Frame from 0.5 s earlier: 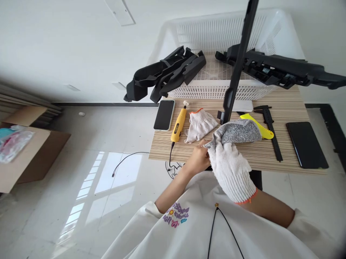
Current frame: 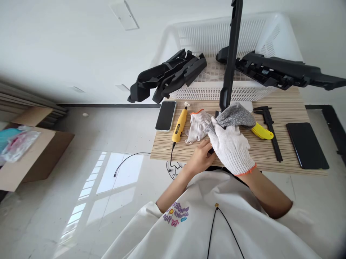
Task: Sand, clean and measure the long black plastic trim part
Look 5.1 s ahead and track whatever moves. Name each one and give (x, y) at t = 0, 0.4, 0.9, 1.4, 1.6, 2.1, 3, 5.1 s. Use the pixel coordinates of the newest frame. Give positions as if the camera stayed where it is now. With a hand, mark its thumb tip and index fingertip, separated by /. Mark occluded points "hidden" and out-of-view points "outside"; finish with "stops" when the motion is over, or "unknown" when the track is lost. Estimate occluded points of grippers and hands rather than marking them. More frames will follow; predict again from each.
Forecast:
long black plastic trim part: (229, 73) (219, 71) (220, 71) (218, 73) (218, 73) (216, 80) (238, 65) (232, 65)
gray cleaning cloth: (232, 118) (229, 96) (229, 87) (226, 89) (226, 90) (225, 103) (218, 87) (221, 88)
left hand: (215, 152)/(218, 151) (218, 150)/(219, 145) (217, 148)/(216, 144) (219, 148)/(210, 134) (219, 148)/(212, 136) (217, 150)/(212, 139) (217, 152)/(215, 145) (215, 144)/(209, 150)
right hand: (212, 132)/(214, 120) (205, 115)/(210, 101) (208, 98)/(209, 92) (206, 97)/(203, 93) (205, 98)/(204, 93) (204, 119)/(205, 101) (203, 125)/(209, 105) (199, 113)/(208, 103)

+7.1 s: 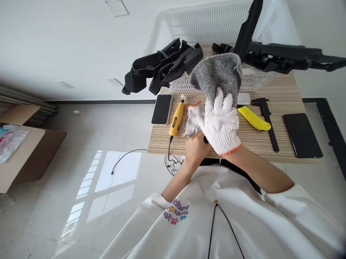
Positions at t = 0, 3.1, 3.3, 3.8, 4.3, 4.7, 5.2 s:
long black plastic trim part: (240, 53) (251, 59) (249, 55) (249, 55) (245, 63) (238, 68) (235, 68)
gray cleaning cloth: (218, 76) (225, 81) (223, 82) (224, 84) (217, 87) (214, 89) (214, 93)
left hand: (207, 140)/(205, 143) (211, 139)/(210, 136) (217, 145)/(215, 143) (201, 119)/(203, 124) (202, 119)/(207, 121) (206, 123)/(208, 121) (218, 134)/(213, 116)
right hand: (200, 113)/(208, 96) (214, 118)/(211, 104) (215, 118)/(212, 105) (214, 119)/(210, 108) (208, 118)/(207, 115) (210, 120)/(208, 118) (214, 116)/(212, 117)

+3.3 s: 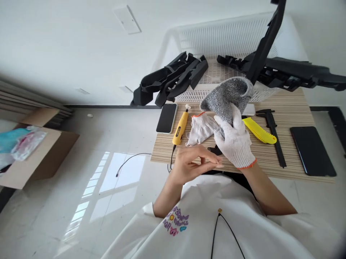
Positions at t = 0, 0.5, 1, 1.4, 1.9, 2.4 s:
long black plastic trim part: (254, 73) (253, 73) (249, 80) (243, 84) (239, 84) (232, 83)
gray cleaning cloth: (228, 96) (229, 98) (222, 101) (219, 103) (219, 106) (214, 109)
left hand: (221, 160)/(218, 158) (205, 132)/(207, 136) (206, 132)/(211, 133) (210, 136)/(212, 133) (222, 148)/(217, 129) (213, 145)/(210, 139)
right hand: (219, 131)/(216, 118) (218, 132)/(215, 121) (213, 131)/(212, 127) (214, 132)/(213, 130) (218, 128)/(216, 129) (213, 133)/(216, 136)

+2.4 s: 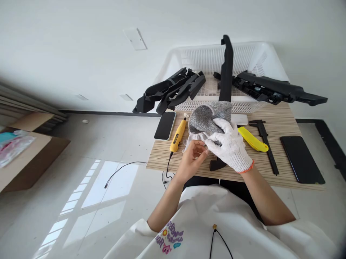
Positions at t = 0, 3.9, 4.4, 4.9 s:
long black plastic trim part: (225, 94) hidden (212, 77) (210, 94)
gray cleaning cloth: (210, 117) hidden hidden (229, 125)

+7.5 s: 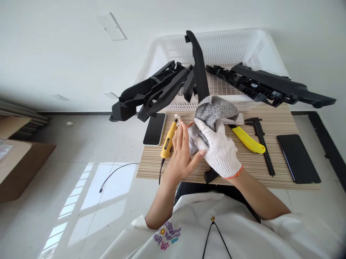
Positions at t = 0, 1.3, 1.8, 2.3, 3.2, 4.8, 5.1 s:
long black plastic trim part: (203, 93) (205, 101) (220, 99) (223, 97) (223, 94) (218, 104) (218, 105)
gray cleaning cloth: (216, 112) (219, 119) (231, 121) (233, 119) (232, 117) (227, 124) (232, 126)
tapered black plastic trim part: hidden (177, 77) (162, 70) (165, 62) (162, 73) stops
left hand: (205, 152)/(186, 124) (180, 87)/(169, 94) (161, 68)/(153, 80) (154, 60)/(143, 66) (137, 54)/(129, 58) (211, 125)/(216, 132) (218, 119)/(209, 134)
right hand: (198, 138)/(197, 119) (207, 146)/(202, 128) (218, 145)/(215, 127) (219, 143)/(217, 126) (218, 138)/(217, 121) (213, 148)/(213, 130) (220, 146)/(218, 141)

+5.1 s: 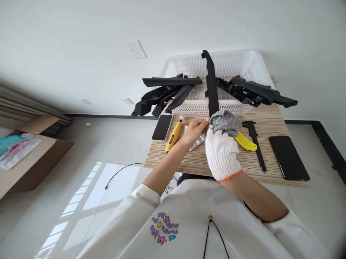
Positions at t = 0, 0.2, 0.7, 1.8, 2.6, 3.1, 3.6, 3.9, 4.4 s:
long black plastic trim part: (214, 105) (214, 104) (211, 103) (238, 94) (231, 94) (229, 96) (208, 104) (206, 100) (207, 103)
gray cleaning cloth: (225, 122) (223, 128) (222, 137) (222, 139) (220, 138) (218, 138) (220, 127) (212, 122) (216, 121)
left hand: (213, 116)/(207, 129) (217, 119)/(210, 128) (213, 115)/(211, 121) (196, 132)/(196, 126) (203, 128)/(220, 119) (201, 130)/(216, 120) (193, 133)/(201, 122) (195, 133)/(197, 135) (193, 134)/(203, 120)
right hand: (214, 138)/(214, 136) (210, 142)/(209, 143) (216, 154)/(214, 146) (210, 151)/(213, 138) (210, 151)/(210, 142) (209, 152)/(210, 144) (207, 153)/(202, 134) (204, 154)/(200, 132) (202, 143)/(205, 123)

